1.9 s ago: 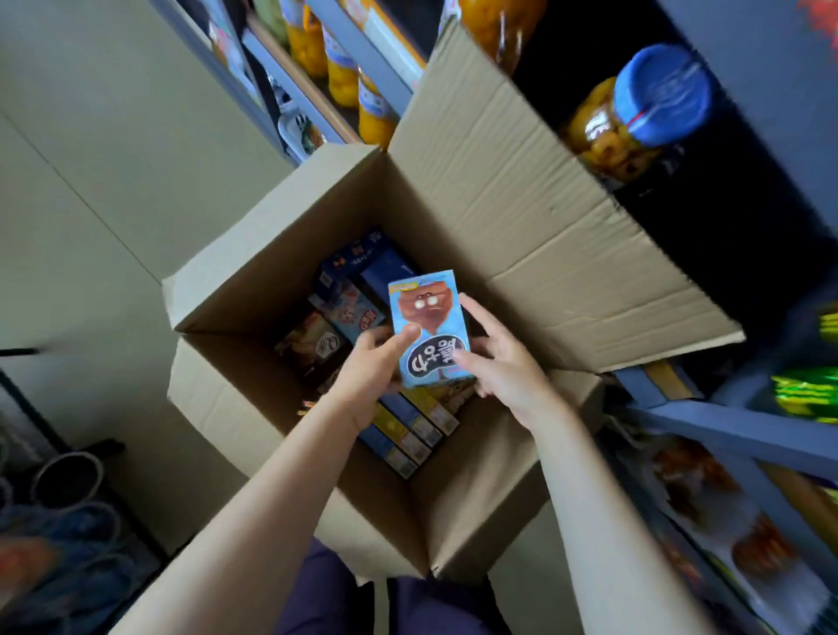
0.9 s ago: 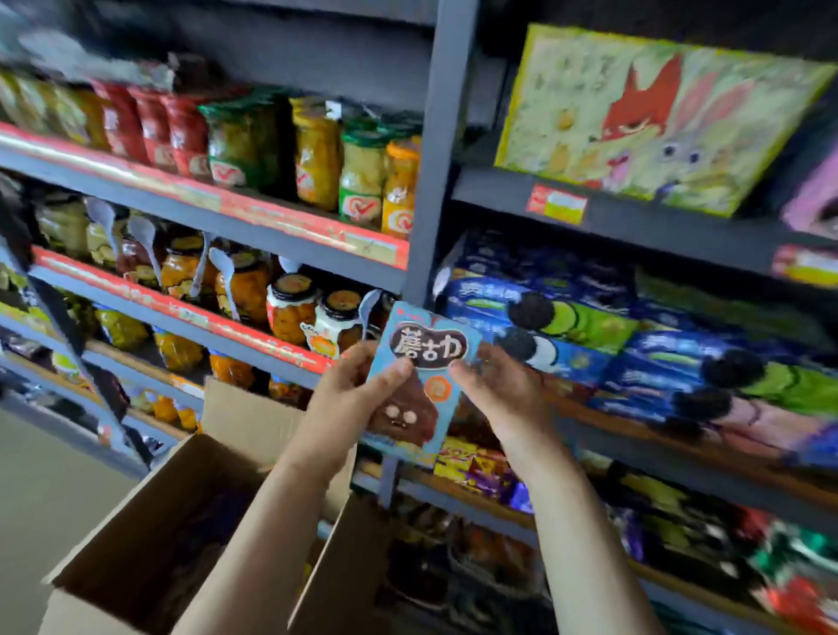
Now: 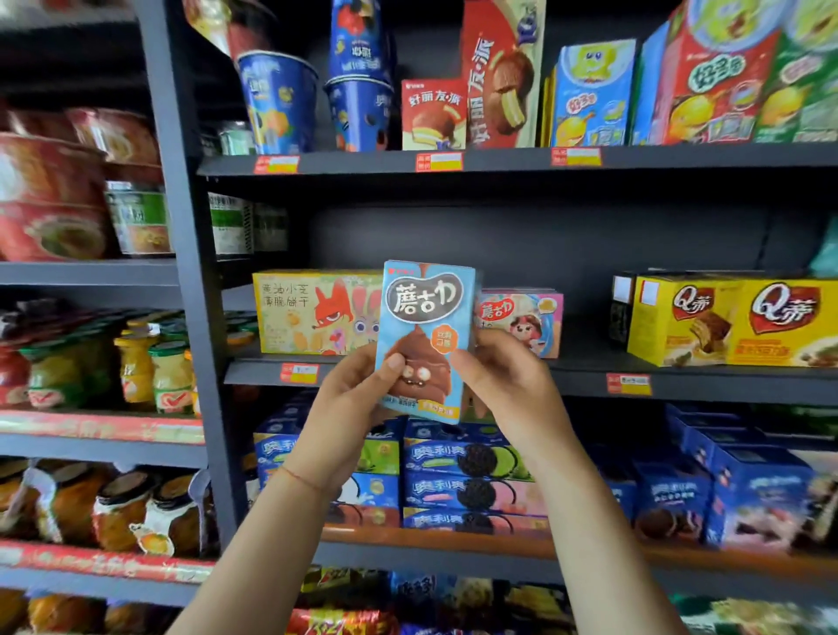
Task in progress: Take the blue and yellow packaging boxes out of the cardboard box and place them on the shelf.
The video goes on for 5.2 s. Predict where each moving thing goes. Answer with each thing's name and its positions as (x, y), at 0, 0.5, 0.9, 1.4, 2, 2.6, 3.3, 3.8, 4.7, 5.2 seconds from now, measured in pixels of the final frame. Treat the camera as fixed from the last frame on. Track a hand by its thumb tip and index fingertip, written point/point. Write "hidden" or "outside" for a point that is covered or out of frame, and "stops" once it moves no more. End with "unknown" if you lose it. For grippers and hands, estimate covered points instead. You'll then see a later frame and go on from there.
light blue chocolate biscuit box: (424, 340) (405, 341) (470, 352) (562, 302) (619, 341) (592, 335) (581, 328) (589, 329) stops
pink cartoon biscuit box: (520, 322) (520, 322) (520, 322) (520, 322) (497, 329) (476, 329) stops
left hand: (401, 360)/(412, 348) (375, 328)/(429, 335) (429, 347)/(461, 360) (496, 326)/(491, 309) (543, 289)/(538, 267) (533, 294)/(518, 289) (522, 294)/(506, 286) (396, 369)/(391, 394) outside outside
right hand: (451, 355)/(454, 348) (455, 352)/(458, 322) (494, 354)/(491, 337) (586, 295)/(582, 261) (626, 323)/(617, 292) (580, 330)/(579, 286) (566, 323)/(568, 280) (424, 386)/(422, 391) outside outside

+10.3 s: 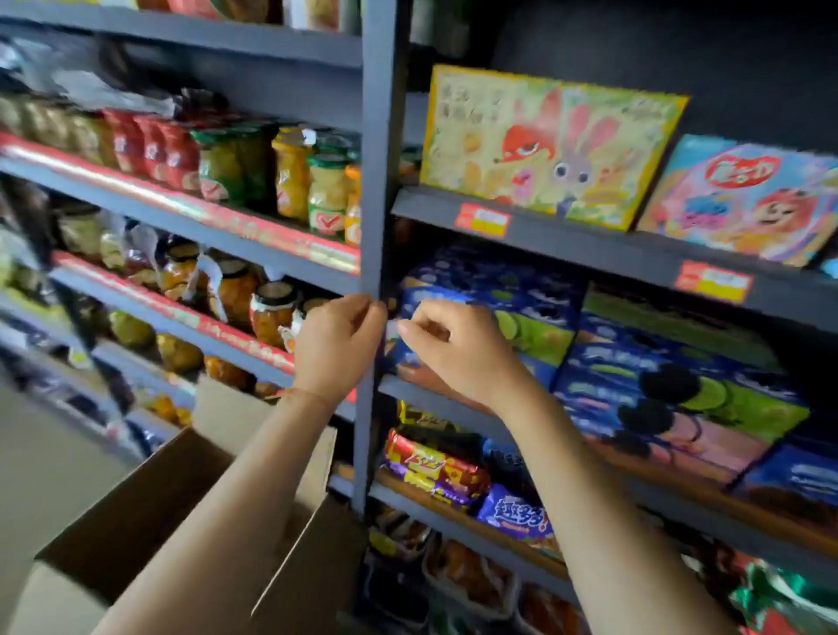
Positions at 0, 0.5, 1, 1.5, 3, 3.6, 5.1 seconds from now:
yellow cartoon biscuit box: hidden (223, 567) (251, 603) (230, 572) (700, 235) (684, 210) hidden
left hand: (377, 304)/(365, 337) (166, 577)/(165, 592) (184, 575)/(181, 576) (195, 557)/(188, 565) (704, 230)/(668, 203) (702, 213)/(696, 205) (187, 563)/(189, 571)
right hand: (403, 324)/(426, 351) (235, 553)/(235, 557) (250, 604)/(262, 582) (227, 576)/(235, 570) outside (823, 245)/outside (221, 570)/(222, 574)

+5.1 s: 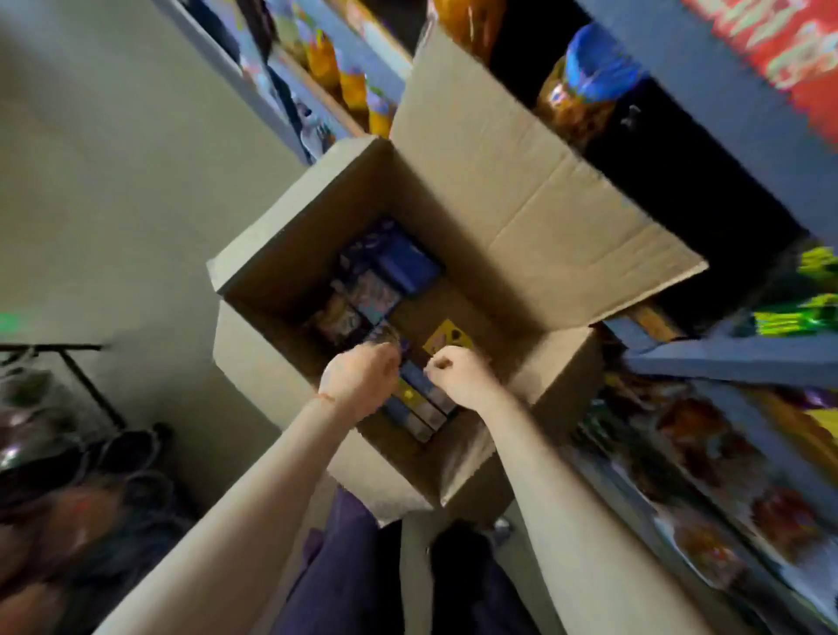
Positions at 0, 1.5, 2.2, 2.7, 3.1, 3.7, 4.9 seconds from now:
blue cartoon biscuit box: (428, 388) (462, 313) hidden hidden hidden hidden hidden
left hand: (397, 359)/(395, 362) (444, 304)/(411, 283) unknown
right hand: (430, 370)/(430, 372) (493, 293)/(476, 292) unknown

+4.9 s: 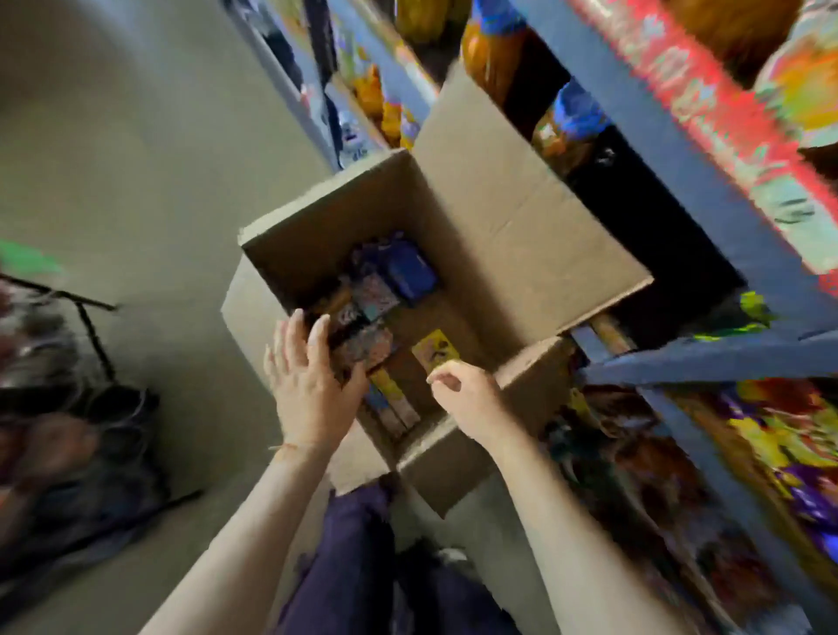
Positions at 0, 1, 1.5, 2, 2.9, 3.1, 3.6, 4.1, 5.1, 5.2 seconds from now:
yellow cartoon biscuit box: (394, 398) (396, 350) outside hidden hidden hidden hidden hidden hidden hidden
blue cartoon biscuit box: (384, 411) (384, 411) (384, 411) (384, 411) (384, 411) (384, 411) (384, 411) (384, 411) (381, 389) (382, 387)
left hand: (358, 364)/(325, 323) (342, 350)/(288, 319) outside unknown
right hand: (438, 387)/(429, 387) (397, 355)/(394, 340) outside unknown

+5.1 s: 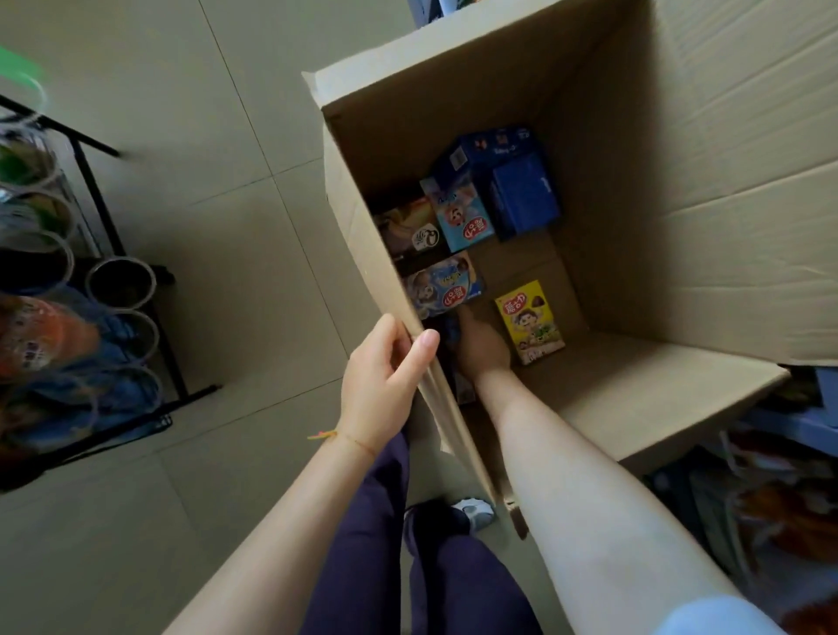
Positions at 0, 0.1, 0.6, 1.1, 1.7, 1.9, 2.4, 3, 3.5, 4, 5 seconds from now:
blue cartoon biscuit box: (453, 347) (454, 345) (538, 328) hidden hidden hidden hidden hidden hidden hidden hidden
left hand: (430, 328)/(402, 360) (430, 328)/(402, 360) (473, 348)/(457, 371) unknown
right hand: (452, 336)/(457, 311) (458, 332)/(464, 308) (547, 295)/(560, 271) unknown

